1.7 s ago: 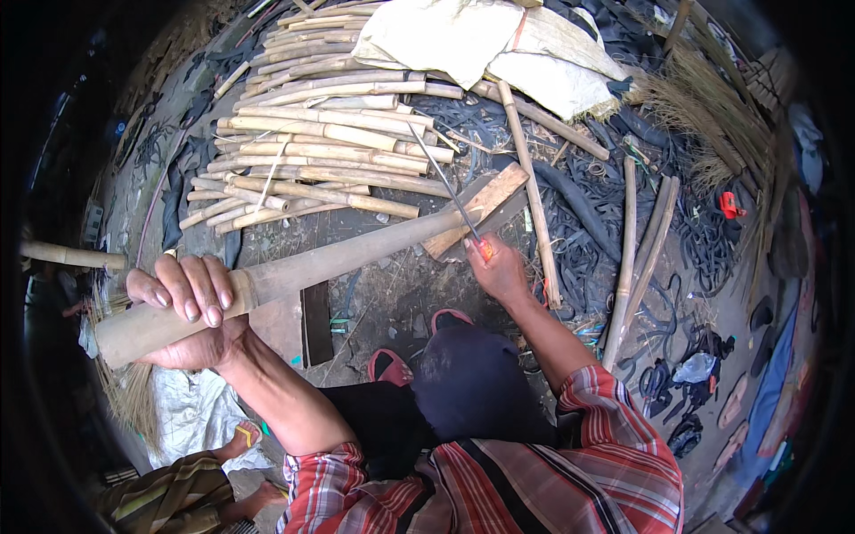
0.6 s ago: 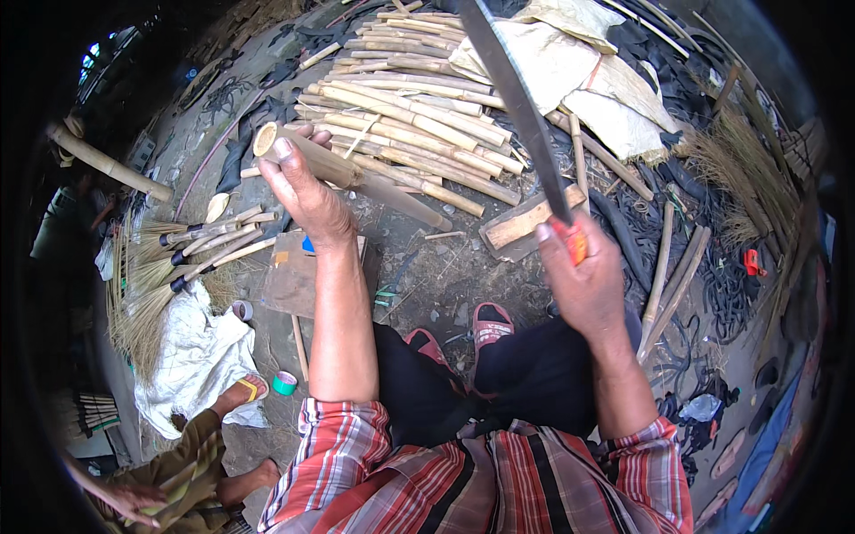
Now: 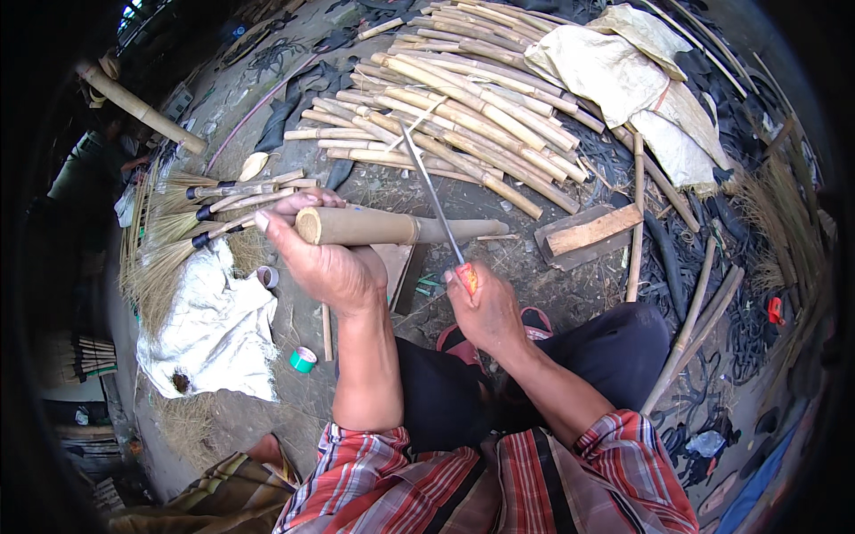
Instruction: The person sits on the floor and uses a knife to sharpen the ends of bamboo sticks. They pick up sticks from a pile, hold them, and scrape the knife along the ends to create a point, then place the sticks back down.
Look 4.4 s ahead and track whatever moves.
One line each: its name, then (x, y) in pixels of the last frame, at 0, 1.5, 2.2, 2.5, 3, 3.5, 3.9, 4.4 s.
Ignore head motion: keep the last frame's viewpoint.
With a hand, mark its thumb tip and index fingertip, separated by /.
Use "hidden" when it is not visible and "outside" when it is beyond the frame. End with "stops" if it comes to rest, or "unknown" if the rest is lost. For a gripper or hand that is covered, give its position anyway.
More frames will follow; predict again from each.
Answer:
knife with red-orange handle: (440, 214) (384, 187) (437, 196) (428, 188) (407, 183) (455, 197) (412, 178) (408, 149)
pale bamboo stick: (401, 228) (401, 207) (402, 209) (399, 210) (391, 210) (385, 213) stops
left hand: (257, 224)/(301, 210) (243, 234)/(305, 213) (233, 260)/(307, 207) (237, 250)/(314, 223) (235, 243)/(312, 208) (237, 215)/(309, 207) (238, 231)/(313, 221) (229, 231)/(312, 211)
right hand: (440, 278)/(457, 277) (419, 263)/(433, 260) (441, 249)/(456, 254) (443, 254)/(458, 257) (432, 252)/(450, 253) (457, 254)/(469, 258) (432, 263)/(451, 262) (439, 282)/(459, 275)

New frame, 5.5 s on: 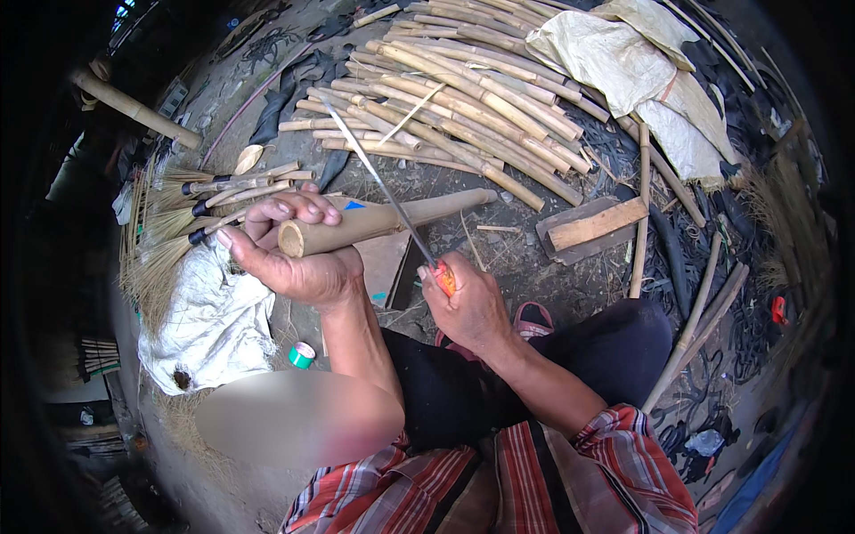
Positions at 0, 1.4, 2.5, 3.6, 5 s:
knife with red-orange handle: (390, 200) (524, 251) stops
pale bamboo stick: (387, 219) (485, 175) (727, 305) (726, 302) (716, 312)
left hand: (222, 255)/(288, 215) (134, 201)/(183, 164) (406, 149)/(409, 163) (406, 154)/(406, 168) (404, 174)/(400, 175)
right hand: (429, 271)/(443, 271) (691, 239)/(694, 234) (678, 358)/(697, 364) (689, 346)/(692, 356) (558, 176)/(563, 162)

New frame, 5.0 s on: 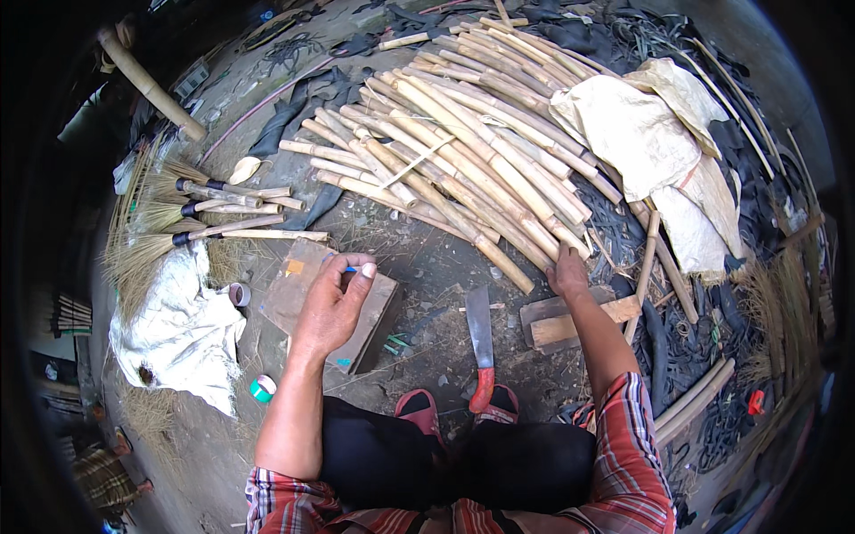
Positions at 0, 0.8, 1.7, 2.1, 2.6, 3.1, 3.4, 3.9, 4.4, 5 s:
knife with red-orange handle: (482, 347) (482, 347) (480, 345) (452, 382) (347, 316) (440, 352) (391, 330) (420, 336) (426, 335) (393, 299)
tan bamboo stick: (497, 190) (424, 219) (287, 341) (306, 353) (359, 476) (375, 503) (375, 495) (376, 503) (385, 509) (364, 482)
left hand: (369, 271)/(368, 265) (392, 302)/(388, 285) (160, 333)/(173, 303) (186, 304)/(204, 282) (235, 462)/(267, 442) (231, 495)/(291, 490) (225, 480)/(292, 481) (235, 475)/(322, 483) (242, 475)/(322, 487) (190, 451)/(266, 456)
right hand: (551, 265)/(559, 249) (446, 323)/(467, 309) (467, 386)/(489, 376) (438, 397)/(442, 399) (397, 455)/(416, 441) (425, 430)/(442, 430) (425, 450)/(440, 443) (428, 447)/(449, 442) (432, 474)/(451, 467) (434, 437)/(448, 429)

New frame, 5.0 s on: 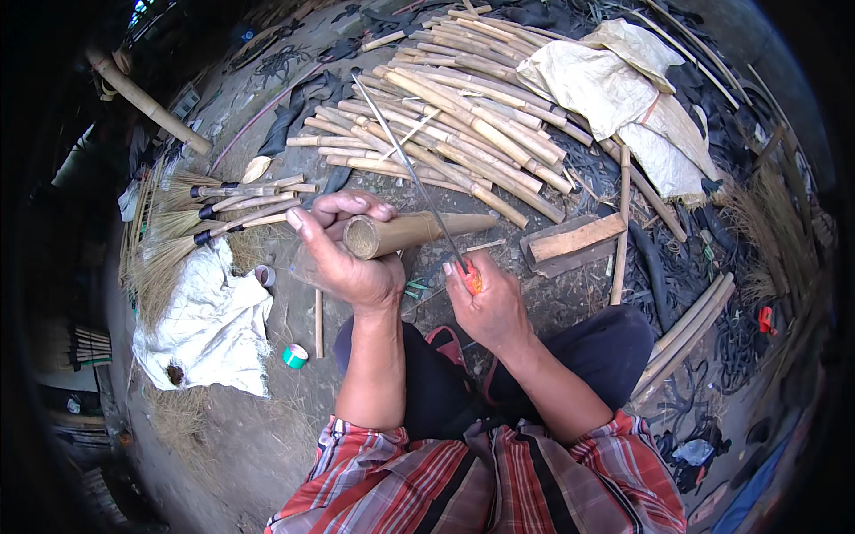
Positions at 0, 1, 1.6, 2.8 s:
knife with red-orange handle: (419, 190) (456, 220) (418, 187) (449, 211)
left hand: (289, 226)/(352, 218) (296, 229)/(349, 224) (285, 234)/(353, 237) (266, 240)/(349, 232)

